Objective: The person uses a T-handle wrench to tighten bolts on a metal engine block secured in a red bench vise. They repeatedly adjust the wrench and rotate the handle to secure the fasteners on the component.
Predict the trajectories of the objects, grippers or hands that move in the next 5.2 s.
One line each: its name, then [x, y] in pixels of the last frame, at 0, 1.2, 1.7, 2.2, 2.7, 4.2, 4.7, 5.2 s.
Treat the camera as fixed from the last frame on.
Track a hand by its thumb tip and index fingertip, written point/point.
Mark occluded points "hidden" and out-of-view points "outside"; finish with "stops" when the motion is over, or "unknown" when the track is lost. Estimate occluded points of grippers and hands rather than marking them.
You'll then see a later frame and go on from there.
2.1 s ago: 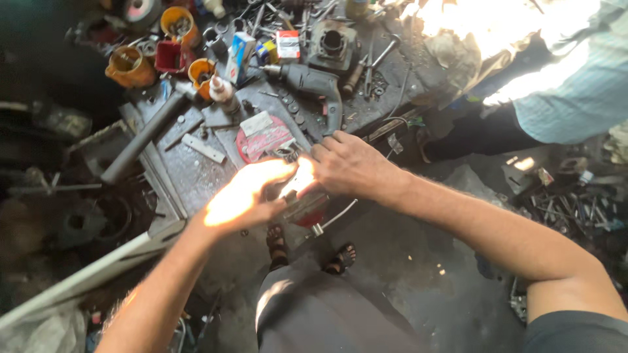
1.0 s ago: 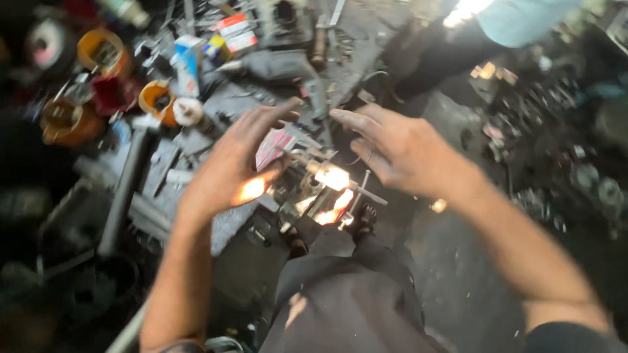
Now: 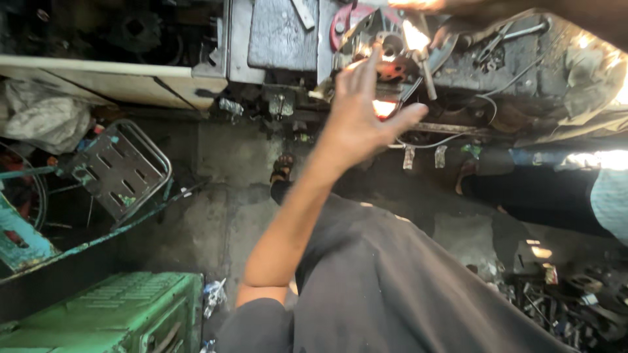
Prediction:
metal T-handle tap wrench: [415, 39] [431, 57] [407, 46] [397, 28] [401, 18] [443, 49] [430, 52] [430, 52]
left hand: [418, 116]/[371, 50] [375, 102]/[402, 75] [347, 71]/[392, 70] [346, 29]/[402, 75] [402, 33]/[409, 77] [415, 20]/[429, 10] [253, 50]/[247, 39] [208, 279]/[202, 282]
right hand: [429, 41]/[399, 15] [412, 86]/[436, 58] [412, 86]/[420, 84] [389, 87]/[400, 91] [385, 99]/[373, 52] [406, 108]/[409, 97] [389, 173]/[376, 163] [357, 183]/[344, 163]

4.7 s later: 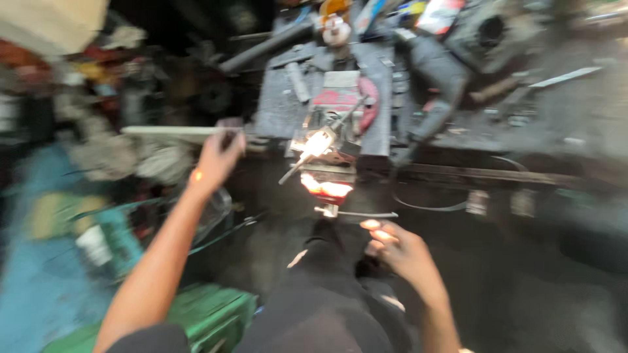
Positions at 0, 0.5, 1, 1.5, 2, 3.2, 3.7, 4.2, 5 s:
metal T-handle tap wrench: [317, 144] [317, 144] [317, 144] [317, 144] [317, 144] [318, 166] [303, 174] [335, 179] hidden
left hand: [247, 142]/[245, 134] [233, 331]/[230, 334] [241, 327]/[236, 332] [243, 310]/[240, 318] [267, 294]/[262, 295] [328, 156]/[333, 146] [322, 184]/[323, 172] [343, 240]/[352, 230] [337, 199]/[322, 158]
right hand: [380, 239]/[369, 229] [375, 246]/[365, 225] [377, 229]/[371, 218] [392, 238]/[386, 231] [417, 247]/[409, 238] [375, 206]/[374, 185] [355, 169]/[364, 156] [371, 162]/[365, 144] [319, 190]/[321, 174]

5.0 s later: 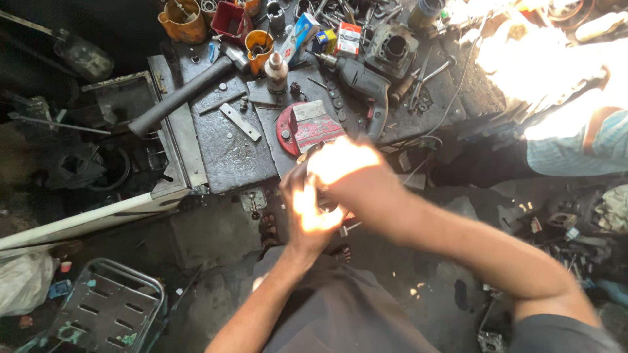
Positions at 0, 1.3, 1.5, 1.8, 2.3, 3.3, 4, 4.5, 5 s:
metal T-handle tap wrench: hidden [365, 175] [363, 172] [361, 181] [366, 182] [343, 224] [293, 242] [282, 227] [249, 223]
left hand: [348, 198]/[320, 164] [358, 201]/[357, 185] [353, 199]/[356, 185] [352, 207]/[351, 190] [358, 200]/[355, 190] [316, 239]/[320, 228] [284, 288]/[290, 271] [255, 261]/[262, 266] [228, 238]/[240, 247]
right hand: [334, 197]/[329, 180] [385, 192]/[405, 190] [363, 186]/[393, 177] [348, 206]/[370, 170] [360, 192]/[393, 187] [333, 258]/[336, 223] [299, 272]/[298, 249] [303, 257]/[305, 242] [309, 264]/[306, 247]

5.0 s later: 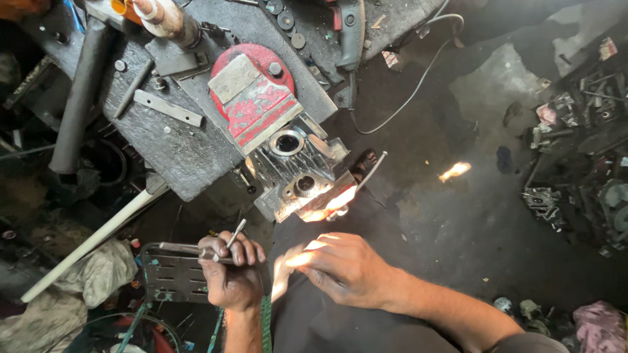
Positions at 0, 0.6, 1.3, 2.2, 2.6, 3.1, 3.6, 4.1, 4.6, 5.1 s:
metal T-handle tap wrench: [211, 253] [189, 258] [144, 195] [182, 162] [176, 175] [163, 180] [155, 150] [171, 164] [149, 172] [149, 172]
left hand: [203, 257]/[224, 253] [200, 252]/[225, 244] [149, 203]/[181, 202] [160, 172]/[189, 182] [155, 184]/[184, 193] [159, 186]/[174, 173] [175, 163]/[160, 138] [193, 177]/[186, 148] [199, 192]/[195, 176] [227, 221]/[228, 221]
right hand: [305, 270]/[294, 260] [319, 260]/[307, 255] [353, 225]/[352, 219] [360, 239]/[345, 226] [357, 244]/[340, 226] [355, 233]/[345, 224] [374, 232]/[365, 228] [357, 230]/[349, 228] [351, 212]/[347, 206] [338, 229]/[344, 207]

